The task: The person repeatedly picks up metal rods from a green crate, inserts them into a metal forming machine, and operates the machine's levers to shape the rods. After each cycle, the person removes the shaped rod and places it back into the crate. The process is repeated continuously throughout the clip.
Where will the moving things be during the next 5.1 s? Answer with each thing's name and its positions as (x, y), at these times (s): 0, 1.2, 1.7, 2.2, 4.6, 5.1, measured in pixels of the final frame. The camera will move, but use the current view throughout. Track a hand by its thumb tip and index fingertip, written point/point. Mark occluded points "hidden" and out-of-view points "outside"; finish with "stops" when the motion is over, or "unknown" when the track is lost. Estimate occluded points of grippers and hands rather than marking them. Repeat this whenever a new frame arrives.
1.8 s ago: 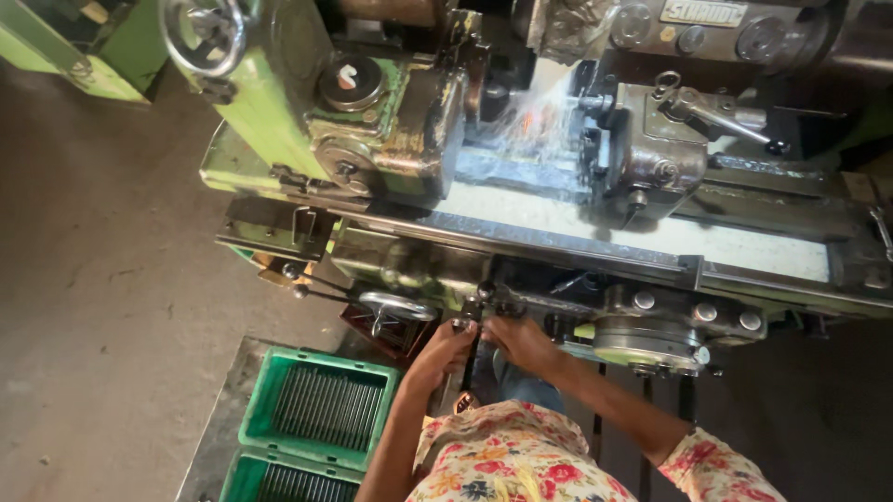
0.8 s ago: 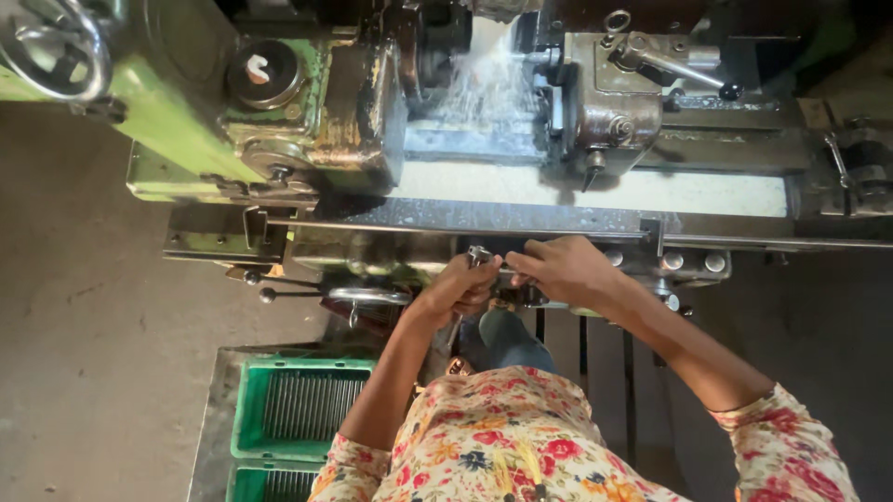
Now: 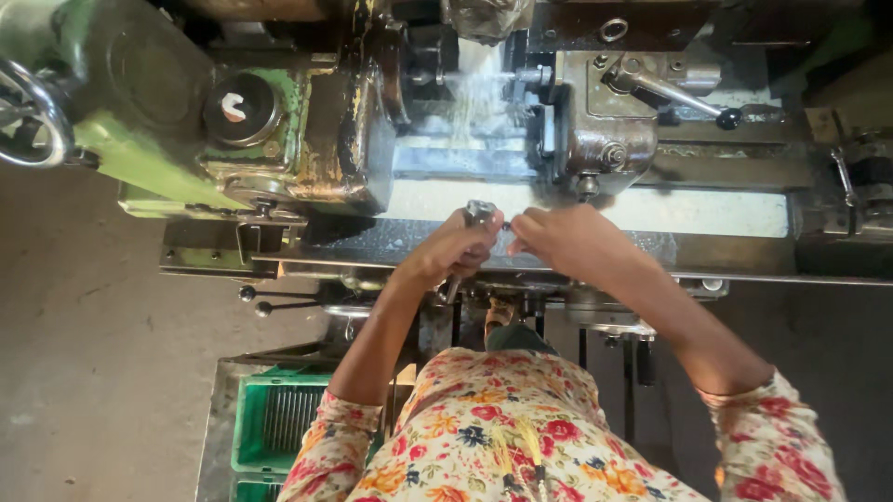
steel rod: (458, 276) (497, 125) (495, 93) (499, 105) hidden (480, 72)
metal drive dog clamp: (480, 213) hidden hidden (453, 102) hidden (440, 74)
metal drive dog clamp: (438, 75) (438, 75) (447, 69) hidden hidden (439, 102)
left hand: (497, 212)/(477, 239) (492, 74)/(489, 81) (475, 57)/(471, 60) (468, 64)/(468, 64) unknown
right hand: (521, 248)/(534, 231) (695, 99)/(736, 89) (713, 119)/(725, 117) (734, 106)/(742, 100) (704, 125)/(711, 120) (701, 125)/(715, 124)

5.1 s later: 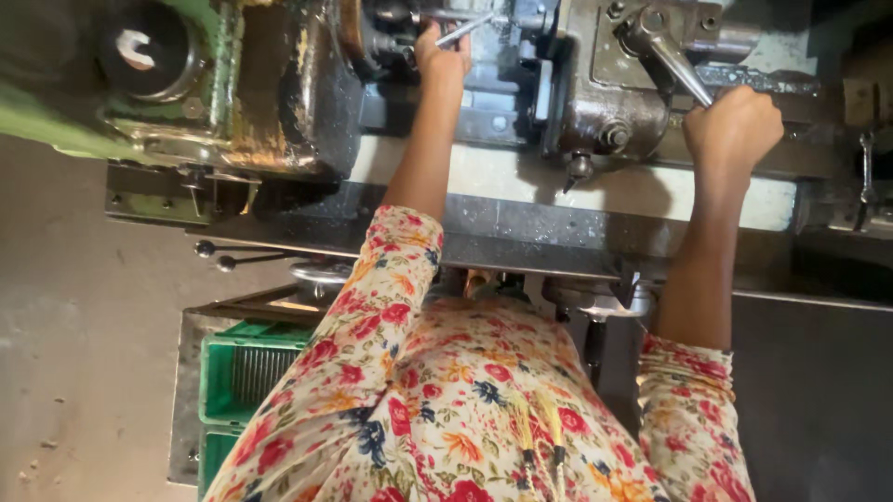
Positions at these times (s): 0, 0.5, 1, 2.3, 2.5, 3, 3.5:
steel rod: (465, 29) (465, 30) (465, 31) (264, 289) (319, 280) (364, 296) (336, 354)
metal drive dog clamp: (412, 56) (412, 56) (412, 56) (266, 288) (319, 278) (364, 295) (337, 354)
chrome tailstock lever with black knob: (684, 72) (678, 82) (680, 75) (718, 61) (718, 61) (718, 61) hidden
right hand: (711, 108)/(726, 108) (706, 118)/(718, 115) (710, 117)/(722, 115) (509, 262)/(513, 261) (429, 280)/(426, 276) (416, 269)/(410, 281) (380, 314)/(387, 334)

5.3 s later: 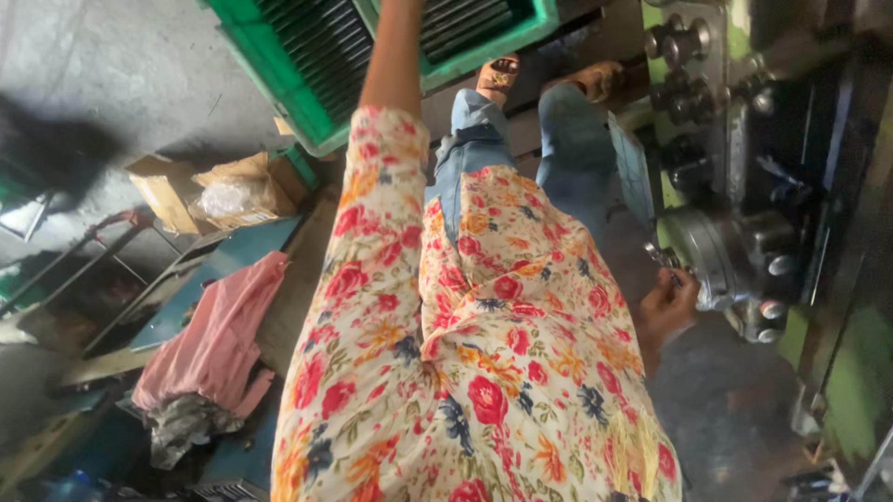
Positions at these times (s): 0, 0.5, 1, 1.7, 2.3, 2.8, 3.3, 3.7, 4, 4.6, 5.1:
steel rod: hidden hidden hidden (704, 114) (731, 174) (677, 146) (637, 125) (587, 176) (593, 176) (676, 204) (890, 192)
metal drive dog clamp: (661, 258) (661, 248) (646, 219) (737, 163) (741, 193) (693, 157) (655, 129) (683, 144) (686, 145) (777, 178) outside
right hand: (667, 270)/(673, 270) (673, 252)/(678, 252) (654, 225)/(658, 220) (734, 163)/(746, 161) (738, 222)/(741, 213) (606, 195)/(604, 215) (666, 165)/(670, 154) (679, 185)/(710, 175) (676, 190)/(705, 182) (807, 244)/(823, 266) outside

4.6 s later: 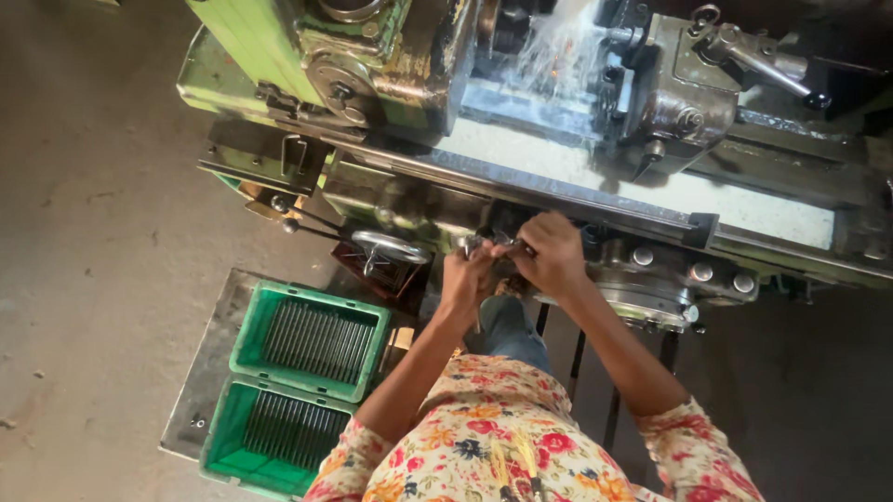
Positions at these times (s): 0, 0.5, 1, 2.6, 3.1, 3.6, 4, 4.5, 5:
steel rod: hidden hidden (578, 17) (578, 17) (578, 65) (576, 52) (567, 54) (570, 45) (564, 32)
steel rod: (474, 296) (503, 206) (529, 154) (585, 47) (575, 67) (575, 50) (567, 51) (570, 44) (559, 29)
metal drive dog clamp: hidden hidden hidden (529, 11) (541, 42) (530, 55) (524, 55) (523, 46) (519, 37)
metal drive dog clamp: (470, 247) (506, 157) (537, 102) hidden (547, 37) (547, 36) (540, 37) (542, 30) (534, 19)
chrome tailstock lever with black knob: (770, 71) (770, 71) (770, 71) (748, 88) (750, 87) (761, 81) stops
left hand: (490, 242)/(490, 255) (529, 163)/(530, 173) (560, 102)/(550, 115) (583, 35)/(579, 17) (561, 14)/(560, 12) (553, 29)/(551, 34) (544, 29)/(545, 35) (546, 19)/(549, 24) (536, 6)/(544, 12)
right hand: (512, 246)/(526, 244) (543, 157)/(572, 176) (687, 130)/(666, 145) (773, 113)/(794, 112) (779, 117)/(798, 113) (793, 102)/(811, 100) (799, 97)/(809, 97) (796, 100)/(809, 101) (803, 100)/(810, 97)

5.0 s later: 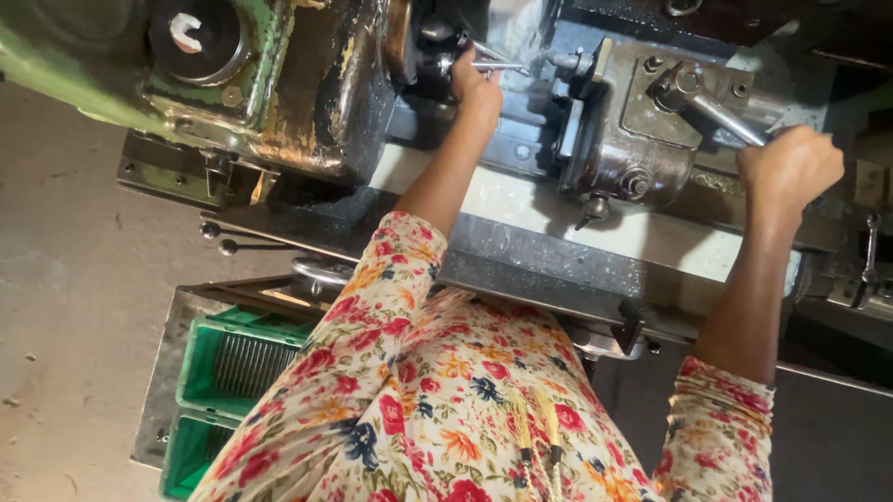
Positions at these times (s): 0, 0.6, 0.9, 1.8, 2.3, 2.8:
steel rod: (494, 66) (495, 58) (494, 57) (452, 121) (263, 281) (316, 312)
metal drive dog clamp: (444, 66) (442, 71) (438, 70) (425, 66) (270, 275) (325, 302)
chrome tailstock lever with black knob: (728, 120) (724, 121) (702, 137) (734, 132) hidden hidden
left hand: (463, 26)/(474, 30) (464, 29)/(471, 30) (467, 29)/(472, 32) (443, 63)/(445, 59) (291, 262)/(291, 264) (346, 280)/(356, 301)
right hand: (769, 156)/(777, 152) (757, 158)/(770, 153) (721, 180)/(737, 182) (597, 299)/(592, 300) (462, 293)/(463, 288) (387, 283)/(375, 293)

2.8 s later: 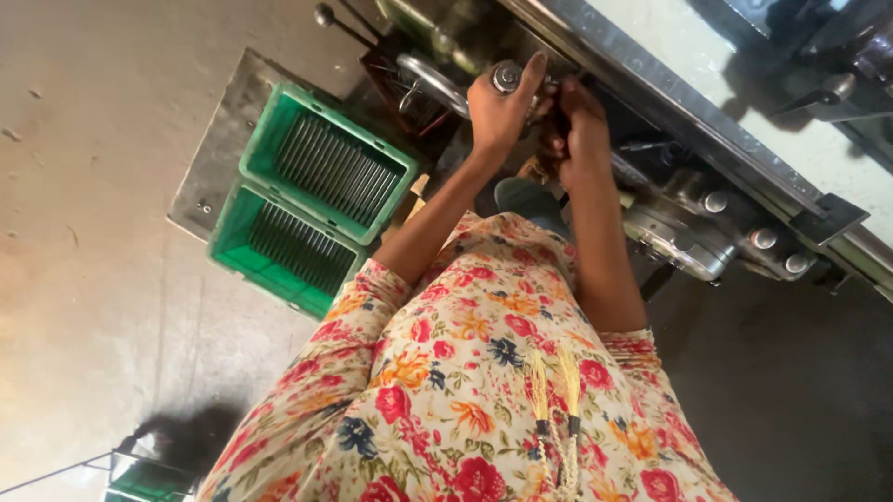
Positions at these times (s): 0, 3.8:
metal drive dog clamp: (507, 77) (590, 220)
left hand: (541, 59)/(527, 94) (313, 232)/(303, 212)
right hand: (571, 84)/(553, 92) (598, 218)/(607, 219)

